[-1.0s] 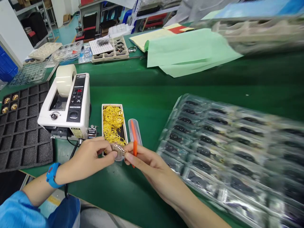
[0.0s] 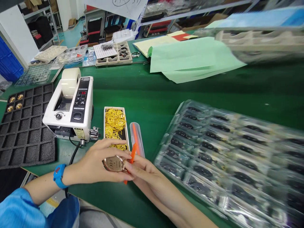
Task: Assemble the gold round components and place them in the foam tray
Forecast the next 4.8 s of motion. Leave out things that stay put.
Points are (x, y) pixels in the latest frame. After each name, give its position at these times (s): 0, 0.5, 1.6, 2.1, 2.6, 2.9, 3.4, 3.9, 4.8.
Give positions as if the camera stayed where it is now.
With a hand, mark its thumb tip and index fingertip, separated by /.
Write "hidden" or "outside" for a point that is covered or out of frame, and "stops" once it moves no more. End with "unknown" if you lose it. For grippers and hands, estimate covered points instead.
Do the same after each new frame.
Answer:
orange plastic stick: (132, 158) (148, 154) (163, 121) (190, 155) (157, 166) (158, 172) (129, 178) (154, 175) (172, 175)
gold round watch case: (114, 164) (131, 158) (157, 97) stops
gold round watch case: (19, 106) (19, 106) (16, 109) (81, 151) (109, 143) (107, 142) (108, 141) (115, 148) (110, 155)
left hand: (132, 181)/(133, 161) (95, 163)/(99, 154) (19, 102)/(17, 101) (75, 136)/(80, 127) (110, 146)/(112, 134) (108, 147)/(111, 135) (109, 145)/(110, 132) (117, 153)/(119, 139) (123, 159)/(118, 156)
right hand: (123, 160)/(113, 161) (142, 150)/(135, 154) (142, 119)/(140, 121) (167, 135)/(146, 144) (134, 157)/(128, 160) (134, 159)/(129, 161) (131, 175)/(113, 170) (130, 159)/(122, 155) (159, 163)/(136, 161)

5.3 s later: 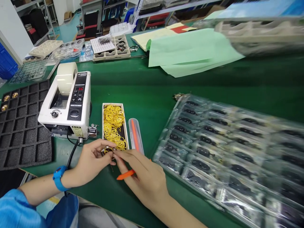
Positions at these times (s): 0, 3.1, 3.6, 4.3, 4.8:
orange plastic stick: (135, 171) (133, 135) (143, 140) (164, 150) (153, 153)
gold round watch case: (108, 152) hidden hidden (119, 144) (126, 150)
small dark watch dial: hidden hidden hidden (138, 144) (128, 151)
right hand: (119, 156)/(113, 155) (133, 137)/(127, 137) unknown

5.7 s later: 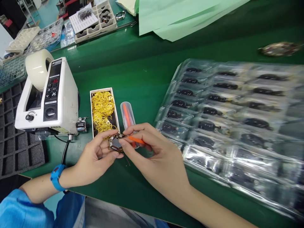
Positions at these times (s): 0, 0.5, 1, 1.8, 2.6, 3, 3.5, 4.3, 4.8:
orange plastic stick: (140, 141) (132, 148) (132, 146) (143, 161) (144, 163) (158, 171) (142, 172) (143, 155) (142, 151)
gold round watch case: (117, 142) (114, 143) (110, 144) (115, 148) (115, 149) (118, 151) (109, 152) (111, 140) (115, 141)
left hand: (122, 154)/(121, 133) (120, 144)/(113, 137) (117, 148)/(119, 148) (122, 151)/(121, 138) (115, 154)/(122, 143) (122, 151)/(111, 147) (115, 158)/(109, 156) (107, 144)/(114, 144) (58, 144)/(68, 139)
right hand: (125, 138)/(124, 146) (120, 141)/(121, 143) (122, 141)/(121, 149) (124, 147)/(114, 146) (117, 150)/(114, 150) (127, 148)/(126, 147) (118, 155)/(124, 168) (117, 142)/(124, 161) unknown

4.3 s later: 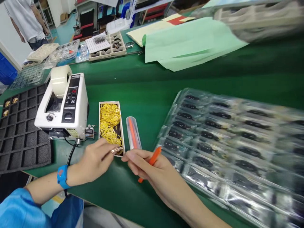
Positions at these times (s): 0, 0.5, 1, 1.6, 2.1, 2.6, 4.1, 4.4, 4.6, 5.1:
orange plastic stick: (150, 165) (148, 161) (147, 158) (141, 159) (140, 158) (139, 159) hidden (161, 125) (158, 135) (173, 166)
gold round watch case: (117, 150) (119, 154) (121, 157) (125, 161) (124, 160) (120, 158) hidden (167, 90) stops
gold round watch case: (6, 113) (6, 113) (6, 113) (6, 113) (6, 113) (6, 113) (7, 120) (8, 118) outside (102, 152)
left hand: (116, 151)/(121, 153) (69, 145)/(76, 142) (73, 140)/(75, 149) (118, 159)/(115, 168) (118, 159)/(114, 169) (120, 159)/(109, 161) (13, 118)/(10, 117) (12, 115)/(9, 112) (2, 107)/outside (109, 155)/(115, 142)

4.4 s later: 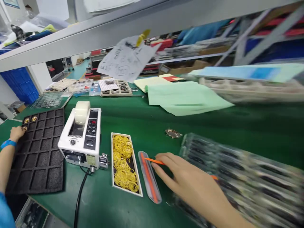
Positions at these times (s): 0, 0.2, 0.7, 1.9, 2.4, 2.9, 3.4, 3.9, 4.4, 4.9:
orange plastic stick: (178, 168) (178, 179) (201, 215) (178, 223) outside outside (149, 210) (161, 212) (176, 208) hidden
gold round watch case: (24, 129) (20, 121) (125, 184) (129, 177) (127, 180) (126, 193) (128, 188) (130, 187) (114, 172) (119, 178)
left hand: (29, 126)/(26, 124) (24, 119)/(23, 118) (129, 190)/(134, 177) (130, 188)/(131, 168) (127, 185)/(129, 172) (139, 204)/(132, 196) (129, 204)/(134, 187) (124, 199)/(130, 182) (120, 181)/(111, 167) (123, 186)/(113, 169)
right hand: (153, 163)/(154, 164) (163, 172)/(161, 177) (182, 200)/(161, 203) (158, 209)/(145, 191) (148, 220)/(131, 207) (188, 217)/(159, 199) (137, 192)/(134, 192) (140, 200)/(145, 212) (170, 199)/(160, 194) outside

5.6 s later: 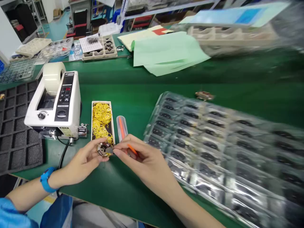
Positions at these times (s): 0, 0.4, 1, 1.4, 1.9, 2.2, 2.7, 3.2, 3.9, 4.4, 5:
orange plastic stick: (133, 151) (129, 151) (126, 151) (126, 150) (122, 151) (124, 152) (131, 182) (129, 166) (125, 167) (128, 169) (126, 167)
gold round watch case: (105, 149) (106, 152) (106, 152) (107, 153) (106, 152) (104, 152) (101, 152) (102, 153) (103, 157) stops
left hand: (105, 156)/(109, 139) (104, 160)/(113, 142) (108, 159)/(112, 146) (106, 158)/(112, 147) (109, 154)/(110, 147) (110, 150)/(106, 145) (98, 151)/(100, 154) (110, 152)/(99, 152) (110, 160)/(111, 150) (109, 161)/(111, 154) (107, 160)/(109, 152)
right hand: (113, 147)/(112, 156) (112, 150)/(110, 157) (112, 150)/(112, 158) (113, 149)/(113, 156) (110, 149)/(111, 155) (110, 148)/(110, 143) (113, 163)/(105, 162) (109, 152)/(107, 151) (111, 159)/(104, 157) (113, 163)/(105, 161) (109, 158)/(106, 158)

